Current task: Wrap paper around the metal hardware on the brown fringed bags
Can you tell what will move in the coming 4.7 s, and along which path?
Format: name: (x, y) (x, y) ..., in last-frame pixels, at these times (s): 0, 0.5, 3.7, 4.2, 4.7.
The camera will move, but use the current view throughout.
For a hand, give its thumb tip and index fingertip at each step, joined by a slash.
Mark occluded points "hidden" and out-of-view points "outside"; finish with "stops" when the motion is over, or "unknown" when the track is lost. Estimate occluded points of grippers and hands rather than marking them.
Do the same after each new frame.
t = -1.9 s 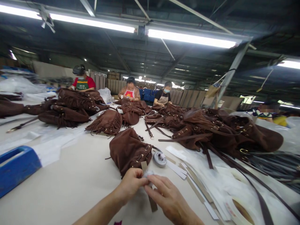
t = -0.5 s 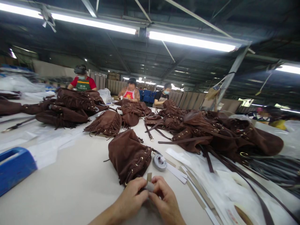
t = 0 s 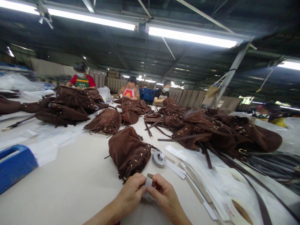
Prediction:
white and brown paper strip: (149, 181) (150, 184) hidden hidden (157, 183)
coiled strap in grey wrapping: hidden (149, 190) hidden hidden (159, 184)
right hand: (147, 189)/(148, 187) (151, 182)/(149, 189) outside outside outside

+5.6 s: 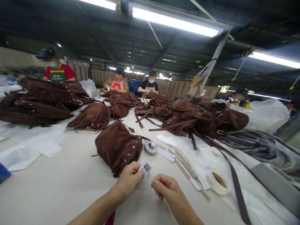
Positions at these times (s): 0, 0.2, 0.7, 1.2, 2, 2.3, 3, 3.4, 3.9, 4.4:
white and brown paper strip: (144, 171) (144, 172) (145, 173) (144, 173) (144, 178) stops
coiled strap in grey wrapping: (146, 170) (146, 171) (147, 172) (146, 172) (146, 178) (145, 178) (144, 179) (144, 176) stops
left hand: (143, 174)/(144, 177) (144, 175)/(144, 177) (143, 176)/(144, 179) (143, 178)/(143, 179) (143, 181)/(142, 182) (143, 180)/(143, 182) (142, 182)/(145, 182) (144, 179)/(145, 180) (142, 179)/(145, 179) (142, 178)/(144, 179)
right hand: (151, 181)/(153, 190) (155, 184)/(155, 191) (155, 179)/(153, 183) (146, 184)/(144, 186) (151, 175)/(147, 176) (150, 175)/(146, 174) (147, 175)/(144, 174) (148, 179)/(145, 181) (150, 183)/(147, 188) (156, 176)/(151, 170)

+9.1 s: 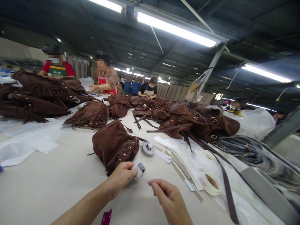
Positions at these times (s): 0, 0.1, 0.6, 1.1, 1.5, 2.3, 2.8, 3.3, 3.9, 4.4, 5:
white and brown paper strip: (138, 171) (138, 170) (138, 171) (138, 172) (139, 173) (142, 170) (142, 178) (143, 180) stops
coiled strap in grey wrapping: (140, 171) (140, 170) (139, 171) (140, 171) (141, 172) (143, 171) (141, 176) stops
left hand: (140, 173)/(138, 175) (140, 173)/(137, 175) (140, 172)/(138, 175) (140, 173)/(139, 175) (141, 174)/(143, 178) (141, 176)/(139, 165) (136, 177)/(142, 174) (135, 172)/(139, 172) (135, 167)/(136, 178) (133, 176)/(136, 175) (133, 178)/(137, 171)
right hand: (152, 182)/(149, 188) (146, 185)/(141, 190) (144, 183)/(138, 183) (144, 185)/(140, 182) (143, 178)/(139, 187) (144, 174)/(142, 183) (147, 179)/(141, 180) stops

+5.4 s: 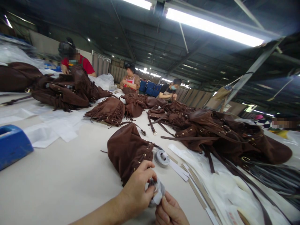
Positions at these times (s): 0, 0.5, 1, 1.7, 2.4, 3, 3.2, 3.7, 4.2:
white and brown paper strip: (158, 196) (158, 194) (158, 186) (156, 186) (155, 187) (154, 186) (155, 184) (153, 188) (152, 183)
coiled strap in grey wrapping: (156, 193) (156, 192) (158, 189) (153, 191) (151, 194) (150, 194) (151, 192) (149, 194) (149, 184)
left hand: (149, 188)/(157, 185) (151, 184)/(155, 191) (151, 186)/(155, 190) (147, 182)/(148, 189) (149, 189)/(150, 190) (146, 205)/(153, 194) (145, 205)/(151, 193) (151, 191)/(150, 192) (155, 181)/(148, 185)
right hand: (163, 197)/(156, 198) (163, 196)/(156, 198) (163, 187)/(160, 197) (161, 183)/(157, 196) (157, 185)/(153, 200) (154, 195)/(147, 195) (156, 190)/(147, 190) (153, 190)/(147, 195) (167, 182)/(157, 181)

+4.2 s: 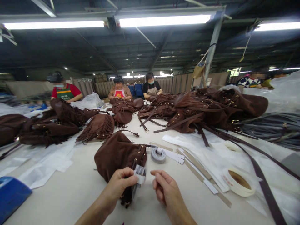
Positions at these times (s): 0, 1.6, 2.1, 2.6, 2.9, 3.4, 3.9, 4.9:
white and brown paper strip: (140, 179) hidden hidden (144, 179) (146, 178) stops
coiled strap in grey wrapping: (138, 181) hidden hidden (144, 181) (145, 181) (144, 180) (144, 181) (145, 184)
right hand: (153, 173)/(149, 175) outside outside (203, 208)/(210, 215) (150, 190)/(155, 196) (148, 181)/(153, 189) (152, 186)/(152, 183) (150, 180)/(155, 168)

